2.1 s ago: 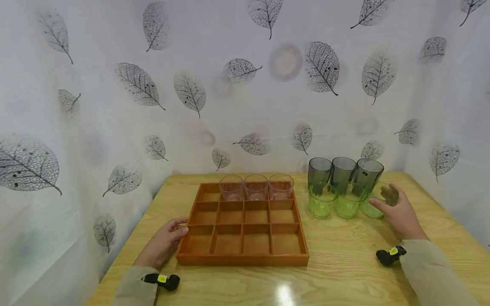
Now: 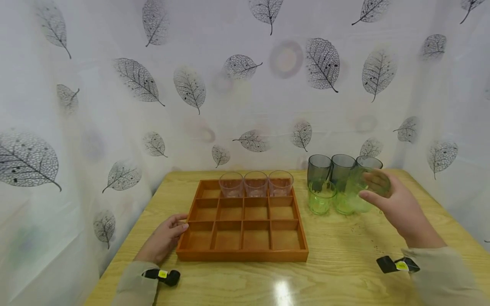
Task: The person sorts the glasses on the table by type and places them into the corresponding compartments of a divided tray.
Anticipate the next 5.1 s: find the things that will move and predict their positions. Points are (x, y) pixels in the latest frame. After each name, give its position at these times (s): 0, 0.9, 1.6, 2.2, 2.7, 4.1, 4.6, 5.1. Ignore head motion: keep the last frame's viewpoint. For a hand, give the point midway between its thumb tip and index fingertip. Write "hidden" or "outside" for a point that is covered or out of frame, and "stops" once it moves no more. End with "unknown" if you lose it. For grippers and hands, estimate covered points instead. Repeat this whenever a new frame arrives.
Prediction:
green glass: (365, 190) (319, 190) (290, 185) (258, 185) (239, 191) (231, 204) stops
right hand: (366, 179) (318, 180) (288, 177) (256, 179) (239, 184) (229, 202) stops

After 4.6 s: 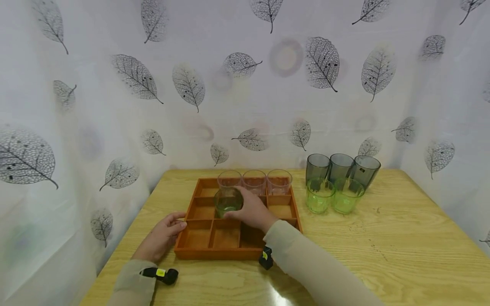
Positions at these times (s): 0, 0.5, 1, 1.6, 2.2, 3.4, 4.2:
right hand: (228, 201) (229, 198) (233, 193) (251, 184) (279, 178) (348, 175) (351, 181)

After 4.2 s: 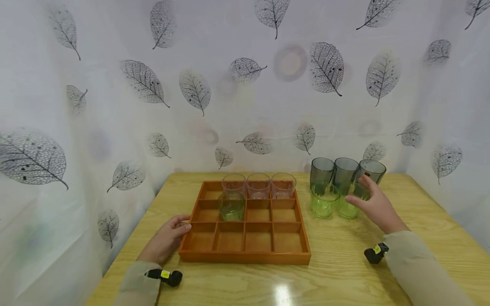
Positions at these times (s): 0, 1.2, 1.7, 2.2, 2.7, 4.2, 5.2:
green glass: (351, 202) (351, 201) (353, 202) (356, 207) (353, 211) (286, 201) (263, 203)
right hand: (356, 185) (351, 189) (352, 192) (354, 197) (350, 200) (282, 191) (259, 194)

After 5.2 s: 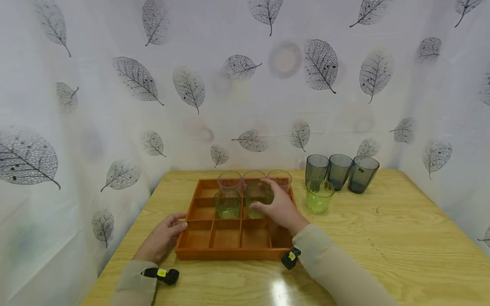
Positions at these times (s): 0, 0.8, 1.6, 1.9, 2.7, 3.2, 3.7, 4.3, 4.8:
right hand: (255, 192) (254, 198) (261, 192) (267, 191) (291, 183) (313, 180) (324, 184) (320, 185) (318, 187)

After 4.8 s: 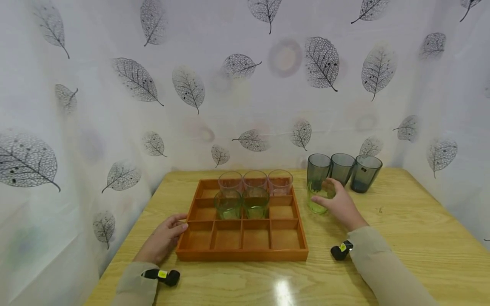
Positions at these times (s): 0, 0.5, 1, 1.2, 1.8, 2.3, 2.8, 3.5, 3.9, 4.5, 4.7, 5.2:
green glass: (321, 198) (316, 202) (310, 196) (310, 195) (298, 192) (289, 198) (285, 202) stops
right hand: (320, 187) (316, 192) (309, 188) (308, 186) (296, 185) (287, 191) (285, 196) (283, 198) (283, 198) (297, 191) (308, 189) (344, 179)

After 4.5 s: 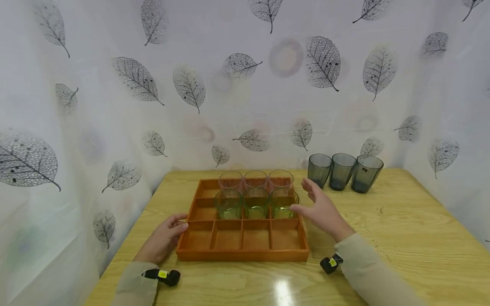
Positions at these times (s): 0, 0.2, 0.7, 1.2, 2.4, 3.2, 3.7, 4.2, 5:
tall dark gray glass: (367, 173) (367, 173) (367, 173) (367, 173) (366, 173) (366, 178) (364, 187) (359, 193) (339, 199)
right hand: (298, 191) (309, 189) (345, 180) (375, 165) (371, 157) (368, 166) (365, 174) (358, 180) (338, 184)

